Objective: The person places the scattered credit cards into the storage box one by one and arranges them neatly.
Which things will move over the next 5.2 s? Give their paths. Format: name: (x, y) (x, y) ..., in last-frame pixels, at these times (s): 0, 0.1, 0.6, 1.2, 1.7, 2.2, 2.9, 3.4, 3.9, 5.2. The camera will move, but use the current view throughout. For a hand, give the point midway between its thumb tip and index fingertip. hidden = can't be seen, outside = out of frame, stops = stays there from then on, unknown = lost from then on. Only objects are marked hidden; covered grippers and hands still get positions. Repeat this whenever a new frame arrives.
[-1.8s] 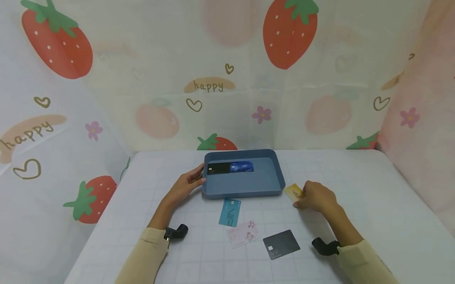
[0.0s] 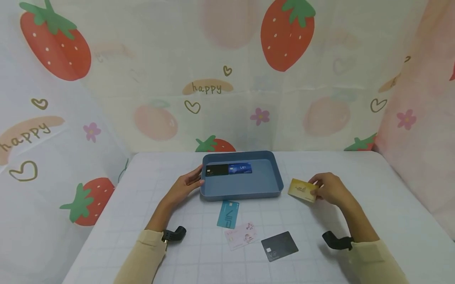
yellow card: (303, 190) (304, 190) (305, 186) (301, 182) (292, 174) (282, 170) (272, 165) (264, 161) (255, 162) (250, 163)
right hand: (302, 186) (303, 185) (303, 180) (299, 174) (292, 167) (283, 163) (272, 157) (264, 153) (256, 155) (250, 155)

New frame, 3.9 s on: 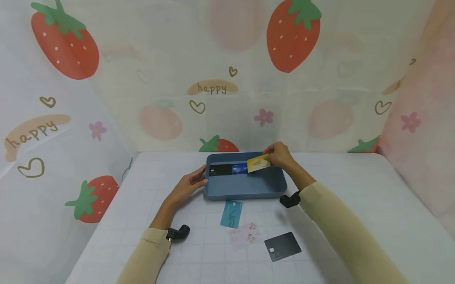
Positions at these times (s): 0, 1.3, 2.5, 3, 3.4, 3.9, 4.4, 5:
right hand: (259, 155) (253, 155) (255, 158) (256, 160) (256, 160) (256, 160) (253, 158) (253, 162)

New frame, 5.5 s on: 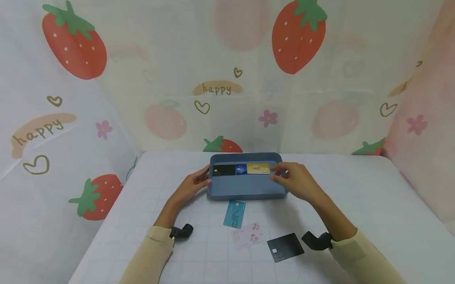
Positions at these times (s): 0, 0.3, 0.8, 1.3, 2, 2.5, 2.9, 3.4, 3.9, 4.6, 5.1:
black VIP card: (286, 247) (286, 247) (286, 247) (286, 247) (285, 247) (287, 248) (288, 248) (288, 247) (288, 250) (275, 238) (268, 223)
right hand: (265, 172) (271, 179) (277, 201) (280, 225) (286, 237) (289, 240) (290, 241) (290, 239) (289, 237) (275, 226) (270, 212)

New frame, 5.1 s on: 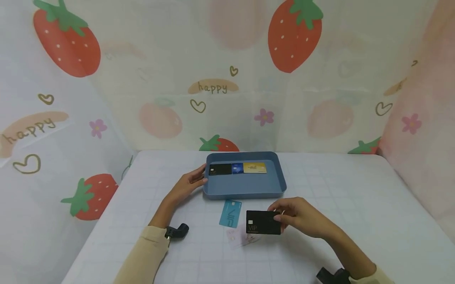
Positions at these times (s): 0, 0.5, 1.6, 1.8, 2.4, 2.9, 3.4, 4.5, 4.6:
black VIP card: (264, 222) (256, 204) (240, 180) (239, 179) (237, 178) (236, 179) (233, 179) (226, 181) (226, 181)
right hand: (266, 211) (259, 196) (244, 172) (242, 171) (240, 171) (238, 171) (235, 171) (228, 173) (227, 173)

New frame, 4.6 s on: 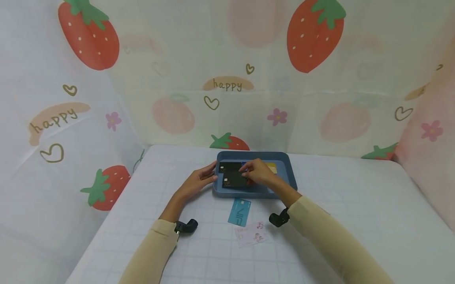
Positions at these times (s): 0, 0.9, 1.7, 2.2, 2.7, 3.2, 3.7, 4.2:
right hand: (238, 171) (233, 171) (235, 170) (237, 169) (238, 169) (239, 168) (240, 172) (242, 182)

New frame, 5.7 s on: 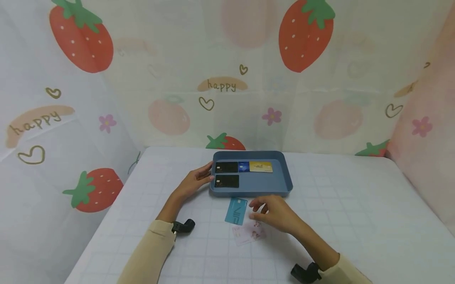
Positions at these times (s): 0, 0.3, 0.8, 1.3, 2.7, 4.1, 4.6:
pink patterned card: (249, 233) (249, 233) (248, 233) (249, 233) (252, 238) (251, 216) (251, 211)
right hand: (245, 208) (245, 214) (249, 224) (251, 227) (254, 226) (252, 205) (253, 200)

